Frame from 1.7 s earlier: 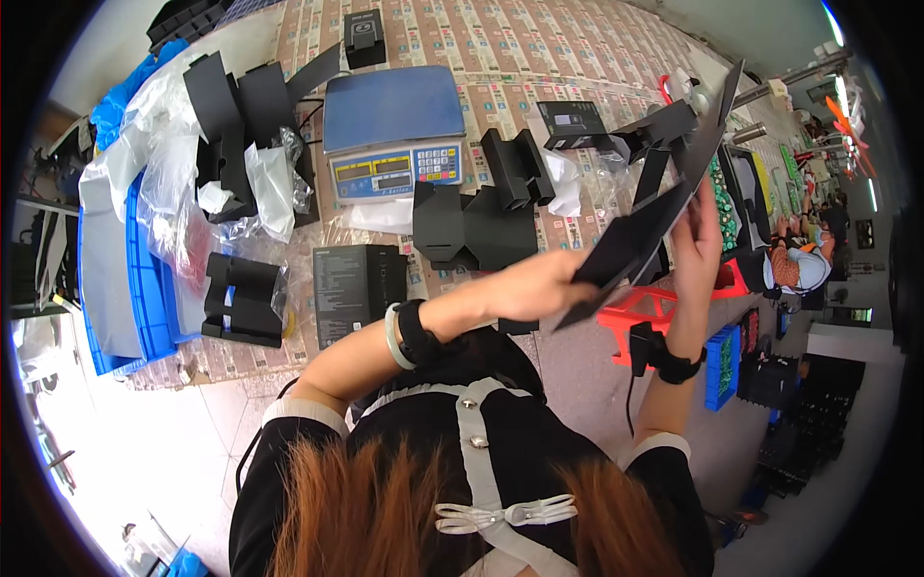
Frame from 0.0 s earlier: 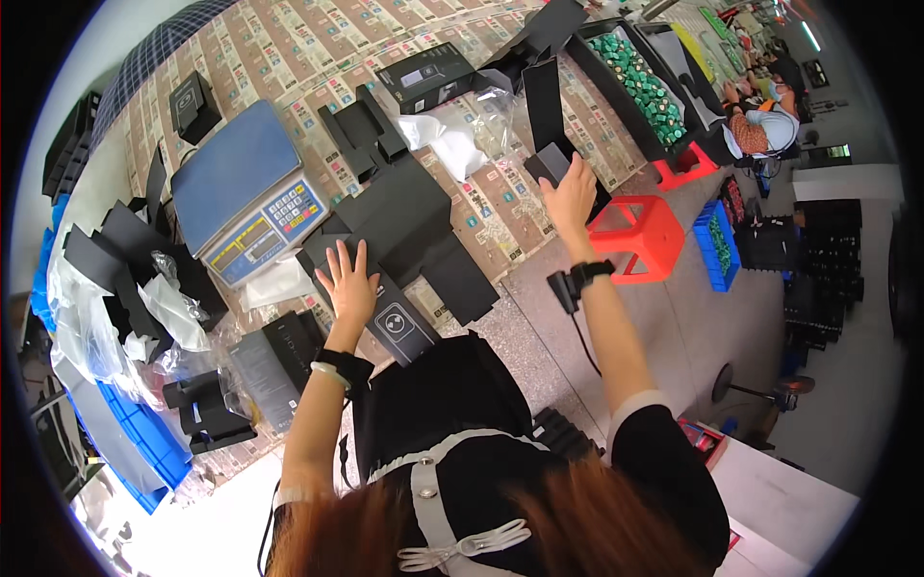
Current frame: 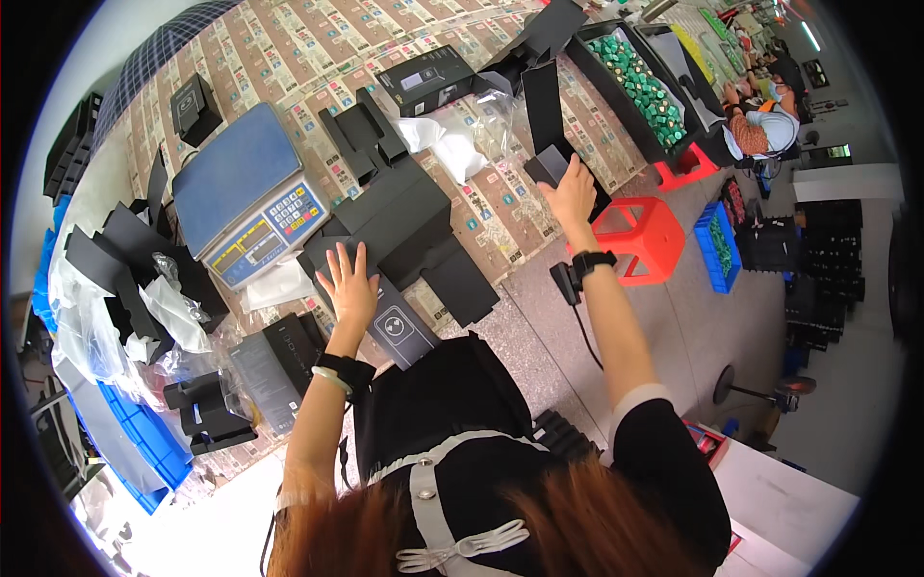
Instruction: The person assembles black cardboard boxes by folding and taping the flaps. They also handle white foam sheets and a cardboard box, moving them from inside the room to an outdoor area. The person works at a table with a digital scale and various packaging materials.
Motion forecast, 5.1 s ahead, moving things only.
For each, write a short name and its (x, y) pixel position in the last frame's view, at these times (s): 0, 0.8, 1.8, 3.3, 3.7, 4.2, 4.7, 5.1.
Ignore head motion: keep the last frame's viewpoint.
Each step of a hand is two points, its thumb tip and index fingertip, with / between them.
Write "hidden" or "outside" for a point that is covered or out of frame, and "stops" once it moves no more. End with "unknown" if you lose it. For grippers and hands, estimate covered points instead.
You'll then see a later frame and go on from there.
flattened black printed carton: (397, 255) (361, 295) stops
black folding cardboard insert: (556, 151) (357, 212) (393, 235) (243, 225) (297, 283) (348, 200) (345, 200) (333, 194)
left hand: (376, 279)/(361, 246) (331, 253)/(366, 232) (355, 260)/(364, 271) (198, 257)/(218, 269) (268, 256)/(284, 238) (360, 238)/(303, 196) (321, 227)/(294, 199) (330, 223)/(303, 197)
right hand: (553, 183)/(577, 159) (389, 309)/(371, 273) (388, 254)/(394, 242) (442, 103)/(443, 100) (357, 240)/(327, 251) (379, 216)/(404, 172) (396, 196)/(396, 187) (356, 223)/(402, 134)

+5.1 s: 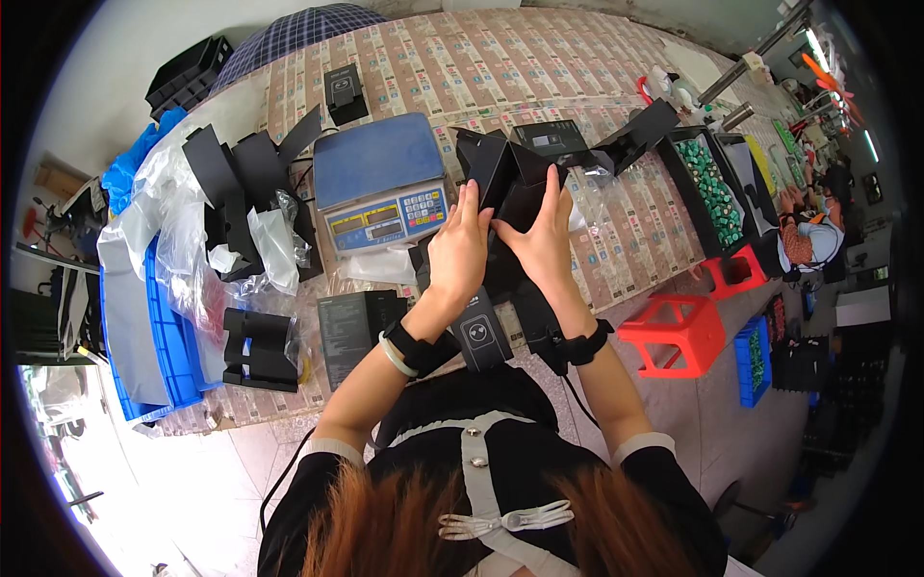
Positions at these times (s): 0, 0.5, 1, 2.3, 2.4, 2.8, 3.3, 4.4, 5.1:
black folding cardboard insert: (508, 188) (503, 194) (537, 194) (448, 254) stops
bunch of white foam sheets and plastic wrap: (274, 248) (274, 248) (274, 248) (274, 248) (274, 248) (274, 248) (296, 231) (302, 251) (421, 210)
left hand: (487, 212)/(469, 188) (492, 196)/(441, 155) (519, 269)/(535, 257) (245, 248)/(227, 237) (242, 251)/(220, 238) (231, 264)/(224, 259) (272, 306)/(266, 300) (268, 267)/(271, 257) (331, 234)/(337, 221)
right hand: (503, 220)/(555, 169) (538, 220)/(552, 175) (598, 177)/(572, 142) (541, 248)/(561, 232) (542, 245)/(561, 230) (322, 254)/(317, 219) (304, 220)/(304, 211) (330, 237)/(327, 220) (445, 186)/(429, 180)

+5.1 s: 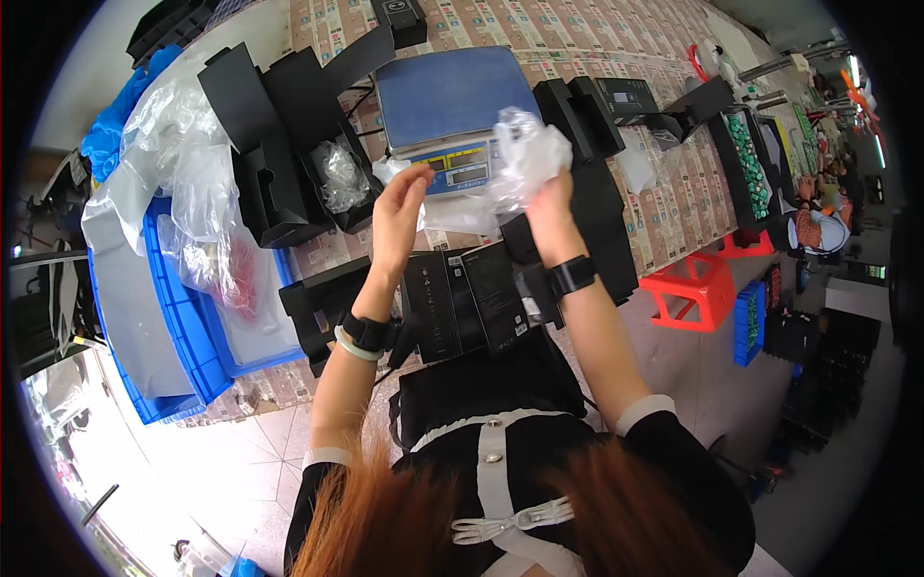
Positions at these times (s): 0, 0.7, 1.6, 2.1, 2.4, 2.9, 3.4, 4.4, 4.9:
bunch of white foam sheets and plastic wrap: (527, 159) (589, 223) (496, 197) (547, 233) (555, 212) (578, 227) (673, 249) (664, 209) (699, 218)
left hand: (423, 183)/(427, 166) (420, 206)/(417, 200) (342, 176)/(334, 138) (317, 178)/(307, 159) (583, 267)/(534, 191) (565, 205)/(569, 198) (678, 244)/(671, 254) (656, 188)/(653, 181) (711, 203)/(703, 194)
right hand: (553, 136)/(530, 126) (603, 206)/(600, 195) (519, 171)/(510, 165) (550, 198)/(541, 190) (538, 205)/(531, 195) (622, 255)/(616, 210) (683, 257)/(681, 243) (674, 209)/(667, 176) (701, 211)/(697, 196)

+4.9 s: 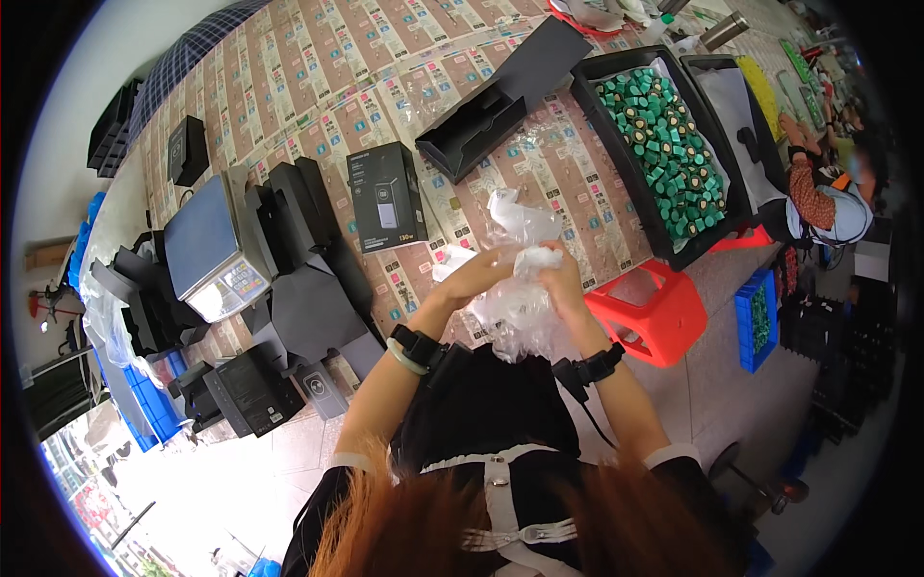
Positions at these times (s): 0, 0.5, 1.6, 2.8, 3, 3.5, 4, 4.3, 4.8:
bunch of white foam sheets and plastic wrap: (517, 288) (514, 233) (533, 193) (540, 220) (545, 227) (615, 266) (538, 320) (545, 301) (596, 323)
open black box with long lid: (484, 120) (484, 120) (490, 114) (355, 71) (371, 61) (366, 76) stops
clear plastic film: (534, 147) (534, 147) (534, 147) (534, 147) (534, 147) (483, 168) (518, 210) (509, 213) (494, 175)
left hand: (519, 270)/(526, 247) (501, 213)/(515, 208) (467, 151)/(462, 139) (339, 95)/(332, 84) (361, 105)/(364, 76) (459, 166)/(446, 171) (520, 221)/(499, 249) (532, 269)/(526, 256) (465, 201)/(469, 201)
right hand: (534, 270)/(534, 244) (518, 239)/(524, 214) (543, 195)/(542, 181) (540, 208)/(537, 200) (548, 221)/(550, 203) (616, 265)/(619, 254) (552, 302)/(539, 277) (566, 278)/(558, 267) (606, 316)/(598, 306)

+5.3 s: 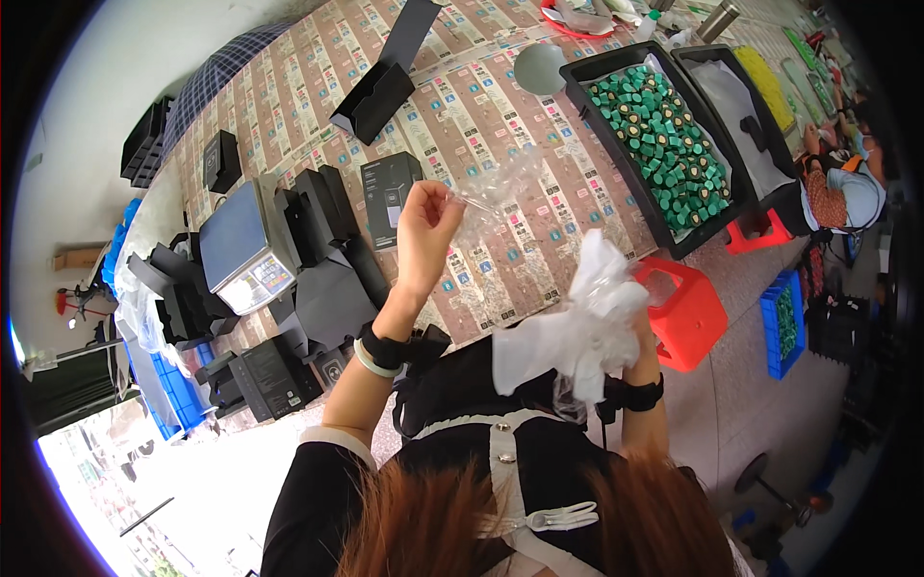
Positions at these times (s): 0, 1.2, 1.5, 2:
bunch of white foam sheets and plastic wrap: (585, 325) (546, 278) (560, 284) (534, 312)
clear plastic film: (498, 190) (525, 204) (508, 219) (528, 223)
left hand: (458, 200)/(450, 197) (499, 216)/(495, 209) (474, 197)/(474, 187) (526, 237)/(529, 229)
right hand: (597, 327)/(588, 305) (554, 276)/(553, 246) (564, 286)/(561, 256) (539, 284)/(527, 254)

